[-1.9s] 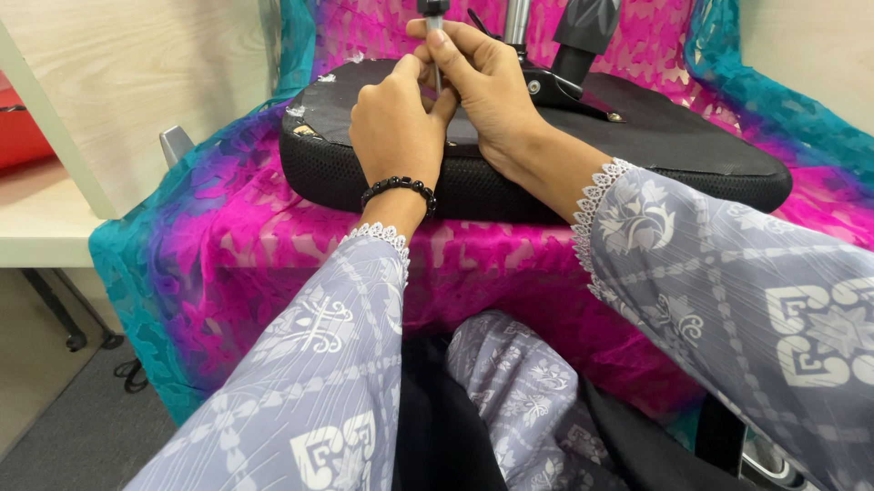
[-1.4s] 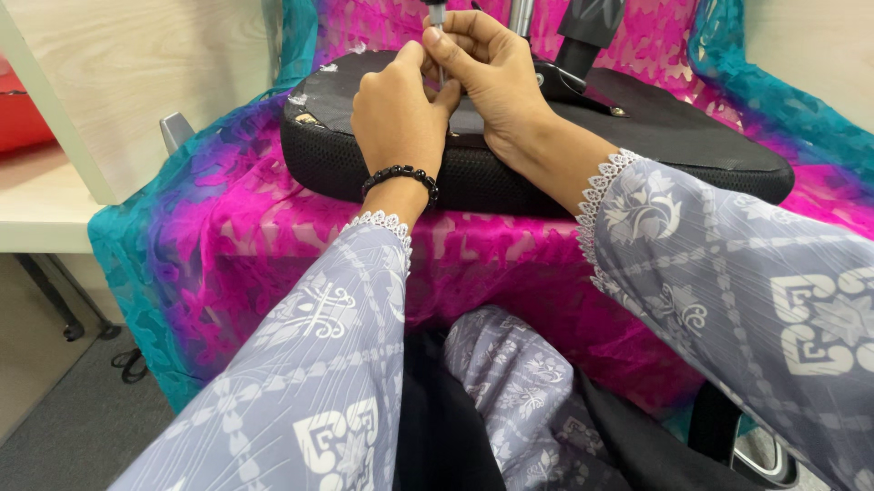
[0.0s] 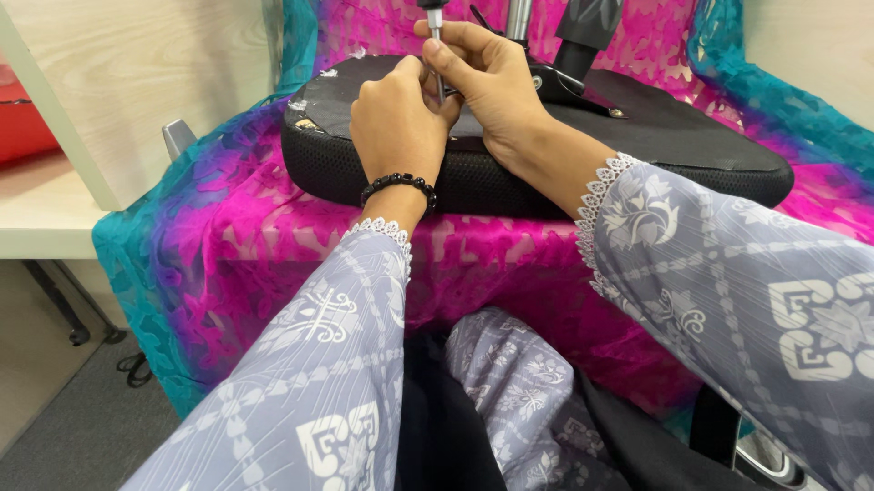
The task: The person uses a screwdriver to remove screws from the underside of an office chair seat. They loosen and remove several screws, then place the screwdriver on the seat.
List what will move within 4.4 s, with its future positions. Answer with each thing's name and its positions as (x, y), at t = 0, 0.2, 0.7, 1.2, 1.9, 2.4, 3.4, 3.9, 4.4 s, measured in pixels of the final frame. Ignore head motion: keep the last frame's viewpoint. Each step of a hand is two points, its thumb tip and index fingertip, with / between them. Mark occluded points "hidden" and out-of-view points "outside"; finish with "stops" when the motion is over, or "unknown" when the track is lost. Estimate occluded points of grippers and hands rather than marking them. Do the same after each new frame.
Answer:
black-handled screwdriver: (436, 27) (435, 27) (437, 30) (440, 28) (437, 25) (439, 23) (466, 27) (463, 26) (447, 28)
left hand: (455, 96)/(433, 89) (454, 96)/(432, 94) (455, 97)/(433, 89) (455, 96)/(432, 94) (456, 94)/(432, 91) (458, 84)/(434, 98) (468, 112)/(442, 97) (465, 111)/(449, 94) (462, 121)/(439, 102)
right hand: (429, 48)/(419, 32) (435, 39)/(418, 33) (437, 43)/(418, 34) (429, 53)/(421, 35) (433, 48)/(423, 39) (433, 45)/(418, 40) (440, 42)/(439, 30) (438, 43)/(432, 24) (433, 48)/(430, 32)

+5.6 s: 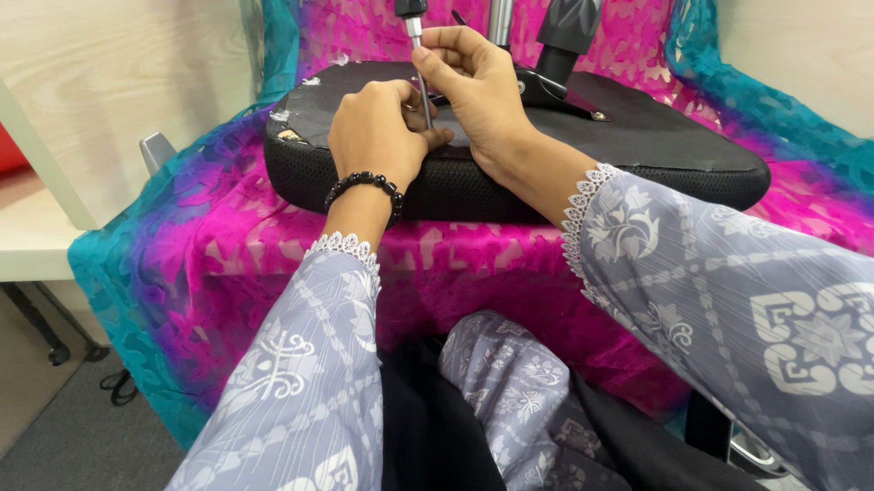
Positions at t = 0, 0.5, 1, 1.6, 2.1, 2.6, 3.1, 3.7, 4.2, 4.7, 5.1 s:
black-handled screwdriver: (415, 37) (427, 37) (422, 40) (430, 31) (428, 28) (434, 30) (443, 34) (446, 35) (437, 35) (445, 38) (429, 36)
left hand: (448, 137)/(426, 116) (448, 134)/(427, 116) (450, 128)/(422, 123) (451, 108)/(428, 116) (455, 117)/(421, 120) (438, 119)/(424, 110) (446, 122)/(427, 110) (448, 116)/(429, 114) (449, 146)/(427, 130) (445, 132)/(434, 112) (454, 134)/(423, 122)
right hand: (417, 53)/(419, 42) (420, 48)/(418, 53) (410, 65)/(406, 55) (425, 58)/(412, 56) (423, 65)/(413, 52) (429, 53)/(411, 57) (433, 59)/(416, 51) (428, 63)/(412, 53) (425, 59)/(409, 54) (442, 58)/(416, 54) (426, 72)/(412, 65)

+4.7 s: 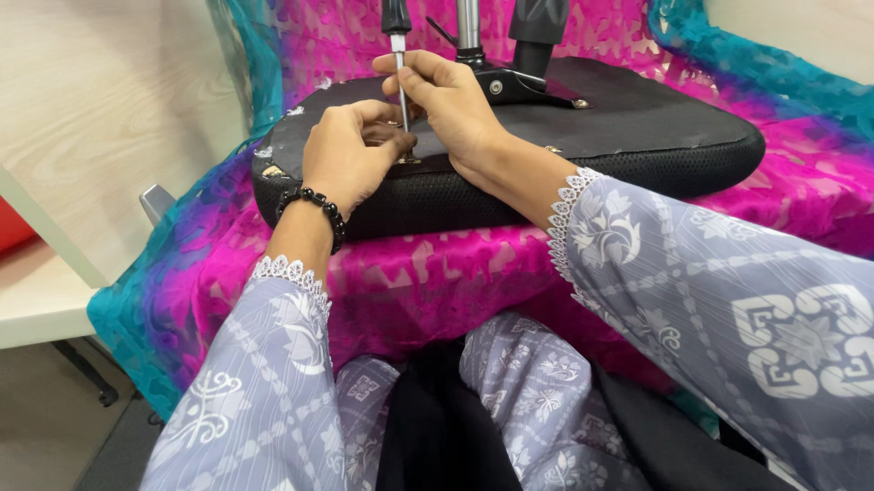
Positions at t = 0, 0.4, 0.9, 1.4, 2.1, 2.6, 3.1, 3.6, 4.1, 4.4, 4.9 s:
black-handled screwdriver: (399, 49) (383, 50) (400, 53) (399, 54) (381, 55) (370, 60) (387, 55) (374, 54) (396, 56) (392, 52) (369, 56)
left hand: (413, 141)/(401, 123) (423, 141)/(392, 133) (421, 156)/(401, 137) (425, 154)/(397, 140) (414, 136)/(401, 136) (415, 132)/(389, 134) (418, 139)/(394, 133) (420, 146)/(390, 141) (423, 148)/(391, 140) (419, 130)/(395, 133) (411, 132)/(385, 134)
right hand: (398, 70)/(374, 69) (385, 86)/(372, 80) (394, 76)/(379, 75) (390, 76)/(375, 71) (387, 82)/(361, 74) (376, 97)/(371, 84) (384, 83)/(373, 84) (382, 87)/(363, 73) (384, 78)/(374, 74) (387, 78)/(373, 49) (370, 95)/(358, 83)

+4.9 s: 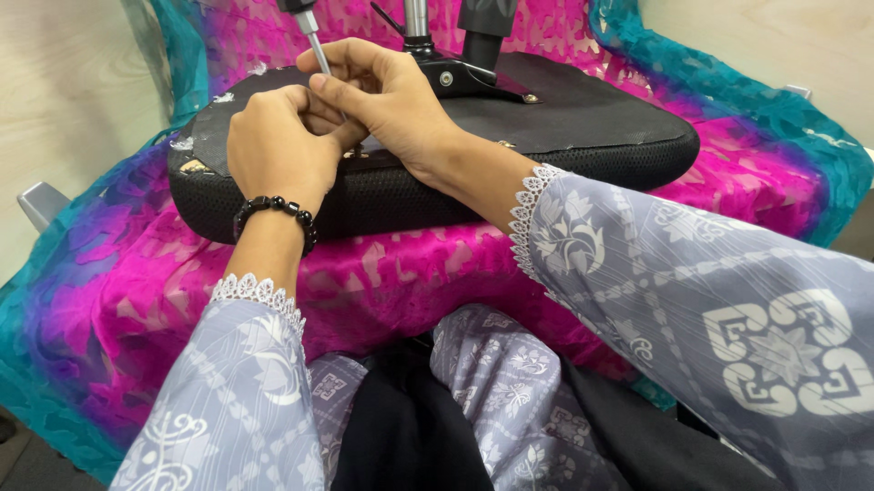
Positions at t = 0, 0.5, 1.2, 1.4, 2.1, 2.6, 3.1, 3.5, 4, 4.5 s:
black-handled screwdriver: (311, 33) (325, 27) outside outside (349, 13) (346, 46) (330, 44) (344, 46) (342, 62) (350, 74)
left hand: (362, 120)/(334, 122) (369, 126)/(341, 121) (381, 113)/(359, 105) (387, 119)/(361, 108) (387, 132)/(362, 122) (374, 138)/(341, 130) (369, 134)/(343, 132) stops
right hand: (314, 77)/(300, 64) (329, 69)/(307, 56) (344, 49)/(328, 28) (350, 42)/(329, 20) (352, 59)/(334, 41) (335, 57)/(327, 63) (328, 67)/(314, 55) (325, 67)/(315, 52) (330, 59)/(315, 44) (334, 58)/(325, 52)

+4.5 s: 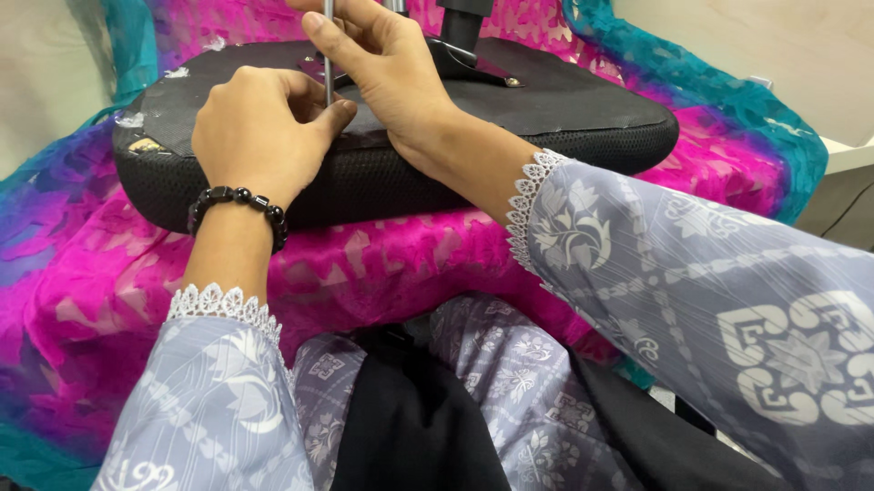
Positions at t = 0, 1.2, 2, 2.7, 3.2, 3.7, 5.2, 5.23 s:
black-handled screwdriver: (329, 44) (314, 58) (329, 54) (338, 49) (338, 52) (337, 51) (341, 40) (341, 40)
left hand: (348, 112)/(321, 107) (350, 123)/(318, 124) (346, 117)/(322, 102) (338, 129)/(317, 65) (341, 117)/(317, 103) (330, 133)/(307, 50) (338, 128)/(313, 117) (339, 127)/(312, 118)
right hand: (311, 23)/(300, 17) (301, 38)/(278, 23) (327, 20)/(322, 7) (335, 23)/(340, 12) (333, 26)/(339, 12) (336, 21)/(344, 15) (335, 23)/(329, 5) (334, 23)/(328, 5)

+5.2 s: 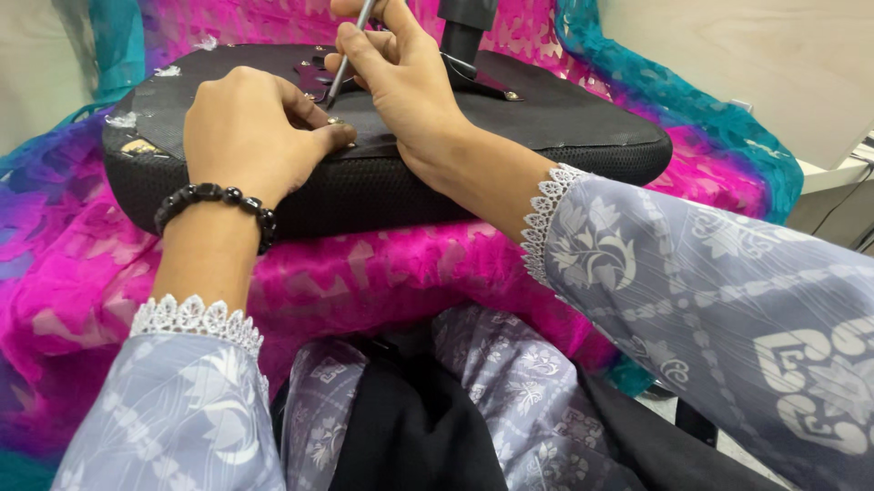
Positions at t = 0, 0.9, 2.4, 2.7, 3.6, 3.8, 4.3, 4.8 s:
black-handled screwdriver: (348, 49) (351, 39) (359, 45) (359, 47) (374, 25) (373, 27) (380, 19) (387, 13)
left hand: (344, 137)/(316, 126) (341, 136)/(335, 114) (340, 130)/(337, 104) (350, 129)/(329, 119) (345, 134)/(347, 83) (348, 138)/(333, 105) (354, 132)/(340, 83) (352, 133)/(337, 123)
right hand: (342, 32)/(336, 13) (339, 31)/(332, 12) (354, 19)/(356, 12) (356, 17)/(356, 11) (363, 17)/(363, 12) stops

